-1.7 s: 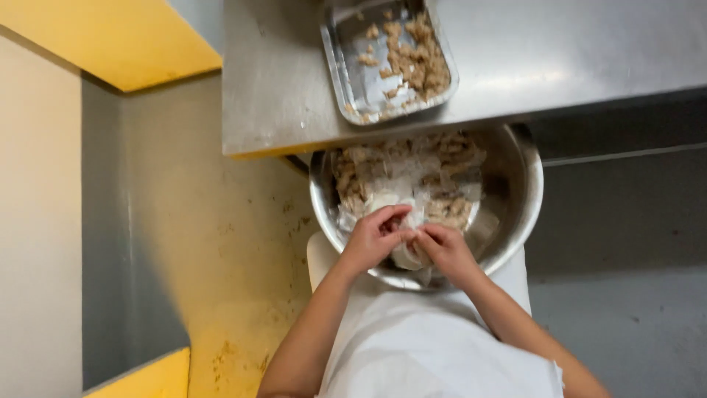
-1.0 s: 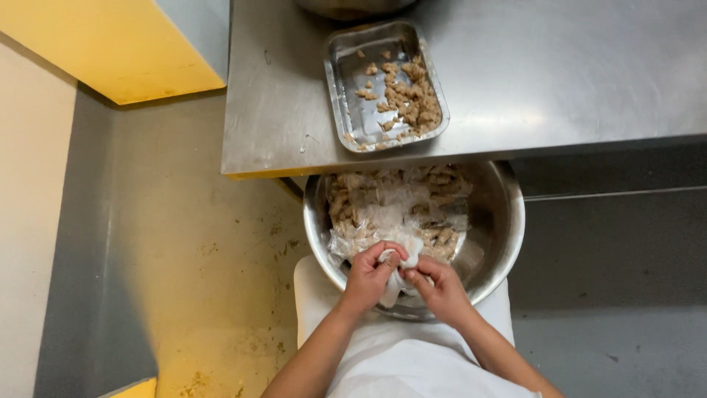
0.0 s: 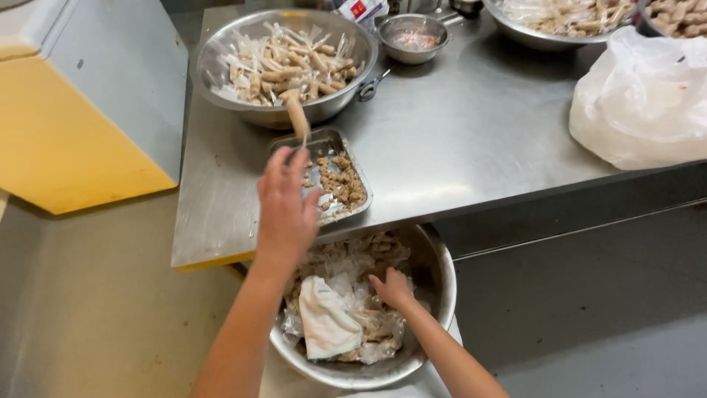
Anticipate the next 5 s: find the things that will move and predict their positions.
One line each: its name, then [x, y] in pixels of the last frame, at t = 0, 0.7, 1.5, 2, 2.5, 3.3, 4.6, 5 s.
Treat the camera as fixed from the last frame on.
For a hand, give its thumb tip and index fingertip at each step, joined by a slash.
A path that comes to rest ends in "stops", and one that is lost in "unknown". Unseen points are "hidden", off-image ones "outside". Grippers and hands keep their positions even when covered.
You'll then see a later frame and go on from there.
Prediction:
small sausage in clear plastic wrap: hidden [376, 281] [364, 321] [368, 302] [363, 303] [366, 313] [360, 331] [360, 337]
left hand: [317, 188]/[305, 149] [368, 269]/[379, 273] [264, 240]/[260, 222] [313, 270]/[326, 263] [328, 257]/[335, 263] [349, 294]/[357, 300] [351, 319]/[353, 316] [346, 308]/[346, 305]
right hand: [369, 276]/[389, 274] [375, 288]/[360, 276] [359, 319]/[358, 328] [381, 278]/[376, 279] [379, 287]/[373, 291] [367, 293]/[365, 294] [361, 324]/[359, 319] [356, 317]/[350, 322]

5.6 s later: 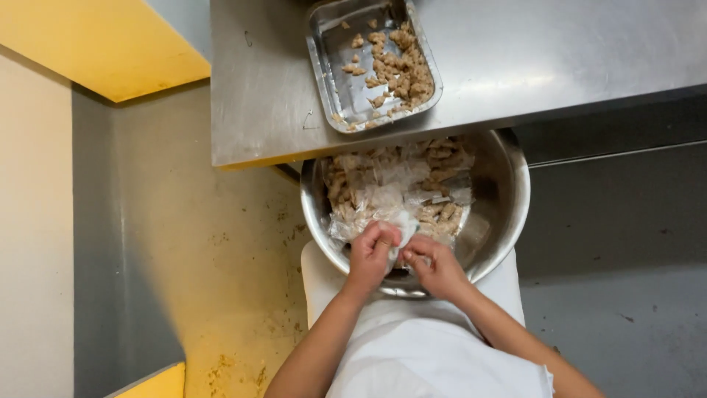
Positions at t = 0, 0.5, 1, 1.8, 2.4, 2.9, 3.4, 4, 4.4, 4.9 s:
white cloth: [400, 232] [357, 220] stops
small sausage in clear plastic wrap: [400, 254] [409, 238] hidden hidden hidden hidden hidden hidden hidden hidden
small sausage in clear plastic wrap: hidden hidden [434, 195] [421, 228] [403, 244] [427, 233] [425, 234] [432, 241] [427, 237] [404, 207]
metal safety pin: [308, 122] [308, 122] [308, 122] [308, 122] [308, 122] [356, 161] [419, 213] [425, 218] [306, 116] [299, 132]
left hand: [390, 227]/[397, 244] [406, 245]/[418, 231] [414, 241]/[412, 233] [426, 228]/[432, 225] [356, 188]/[367, 205] [308, 161]/[314, 154] [412, 216]/[415, 219] [422, 227]/[426, 224] [304, 116]/[306, 116] [427, 231]/[432, 241]
right hand: [400, 252]/[400, 260] [434, 189]/[428, 182] [437, 191]/[436, 190] [426, 235]/[415, 239] [406, 240]/[395, 254] [426, 222]/[421, 222] [436, 206]/[430, 210] [440, 204]/[434, 216] [429, 221]/[424, 232] [430, 195]/[424, 198]

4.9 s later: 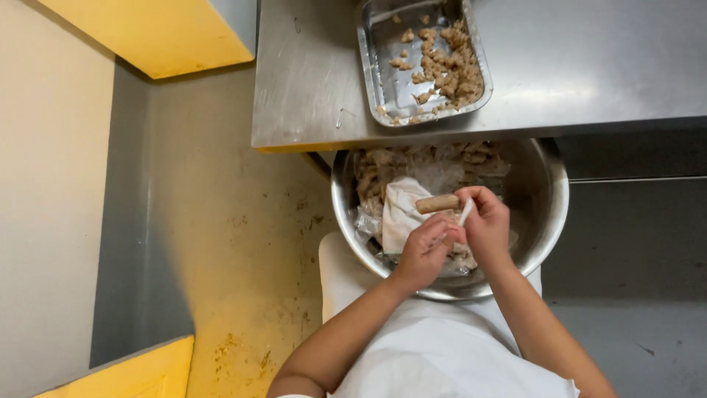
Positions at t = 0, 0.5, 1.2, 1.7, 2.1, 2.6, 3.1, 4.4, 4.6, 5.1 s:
white cloth: [403, 212] [403, 212] [403, 212] [422, 219] [448, 224] [420, 225] stops
small sausage in clear plastic wrap: [437, 203] [442, 235] [434, 251] [447, 250] [437, 239] [450, 232] hidden hidden hidden hidden
small sausage in clear plastic wrap: hidden hidden hidden hidden hidden hidden hidden [444, 233] [445, 248] [440, 230]
left hand: [461, 229]/[466, 240] [441, 233]/[440, 220] [430, 236]/[432, 230] [412, 197]/[412, 186] [440, 218]/[448, 231] [446, 240]/[457, 226] [451, 224]/[457, 214] [418, 175]/[418, 179] [356, 147]/[350, 114] [437, 208]/[440, 200]
right hand: [464, 194]/[458, 197] [443, 228]/[445, 223] [436, 238]/[435, 233] [447, 225]/[436, 229] [435, 240]/[433, 246] [481, 185]/[475, 172] [481, 192]/[491, 168] [449, 229]/[440, 243] [446, 239]/[435, 243] [462, 210]/[459, 207]

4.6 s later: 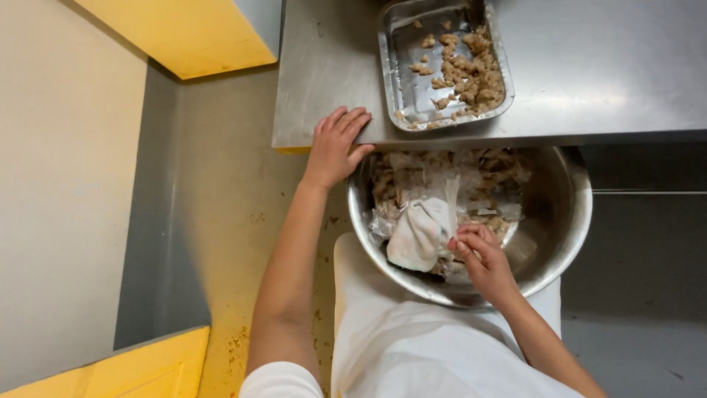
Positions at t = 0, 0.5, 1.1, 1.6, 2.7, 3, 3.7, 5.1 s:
white cloth: [420, 233] [420, 233] [420, 233] [420, 233] [420, 233] [420, 233] [443, 228] [411, 225]
small sausage in clear plastic wrap: [458, 253] [454, 234] [460, 231] [482, 230] [452, 243] [449, 255] [460, 258] hidden
left hand: [373, 149]/[369, 116] [452, 212]/[455, 204] [365, 114]/[370, 113] [483, 232]/[482, 243] [451, 234]/[451, 232] [450, 240]/[450, 237] [439, 215]/[442, 209] [454, 225]/[459, 188]
right hand: [460, 244]/[449, 248] [478, 216]/[475, 212] [470, 229]/[466, 234] [464, 214]/[472, 213] [461, 230]/[458, 226] [457, 240]/[458, 230] [459, 235]/[449, 238] [474, 213]/[467, 215]

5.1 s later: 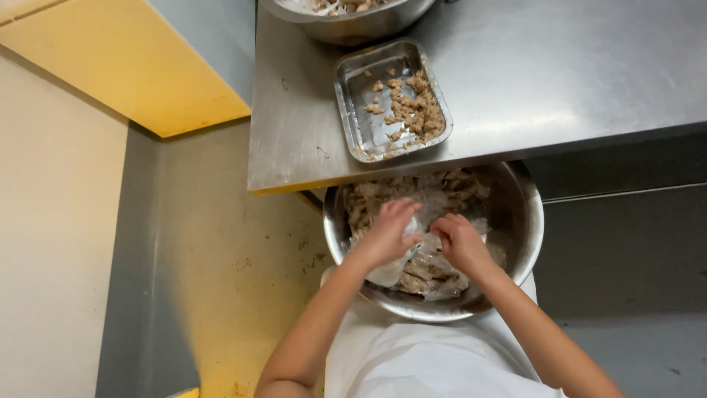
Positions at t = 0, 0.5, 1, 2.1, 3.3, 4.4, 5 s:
small sausage in clear plastic wrap: hidden [445, 234] [437, 260] [414, 254] [425, 248] [432, 252] [427, 265]
metal safety pin: [323, 151] [323, 151] [323, 151] hidden [306, 173] hidden [299, 165]
left hand: [421, 246]/[421, 211] [448, 207]/[452, 213] [366, 179]/[366, 182] [323, 170]/[329, 169] [313, 186]/[312, 176] [398, 208]/[403, 210] [422, 216]/[426, 223]
right hand: [440, 233]/[434, 236] [446, 235]/[434, 241] [438, 254]/[432, 266] [436, 239]/[428, 239] [436, 242]/[435, 238] [447, 226]/[443, 238] [428, 242]/[422, 245]

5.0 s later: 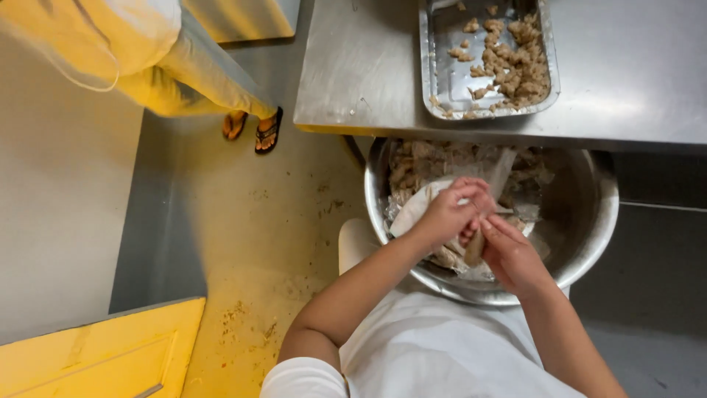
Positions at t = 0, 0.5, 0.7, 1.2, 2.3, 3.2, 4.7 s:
white cloth: [418, 208] [418, 208] [418, 208] [418, 208] [418, 208] [449, 208] [456, 224]
small sausage in clear plastic wrap: [475, 245] [472, 244] [472, 247] [553, 246] [472, 245] [473, 254] hidden
left hand: [487, 193]/[490, 202] [462, 233]/[474, 221] [467, 245]/[466, 238] [450, 132]/[445, 88] [471, 234]/[475, 235] [462, 207]/[460, 205] [467, 190]/[477, 165]
right hand: [483, 222]/[475, 224] [470, 230]/[458, 236] [470, 245]/[471, 248] [550, 240]/[539, 238] [476, 235]/[476, 230] [473, 232]/[464, 231] [500, 178]/[494, 180]

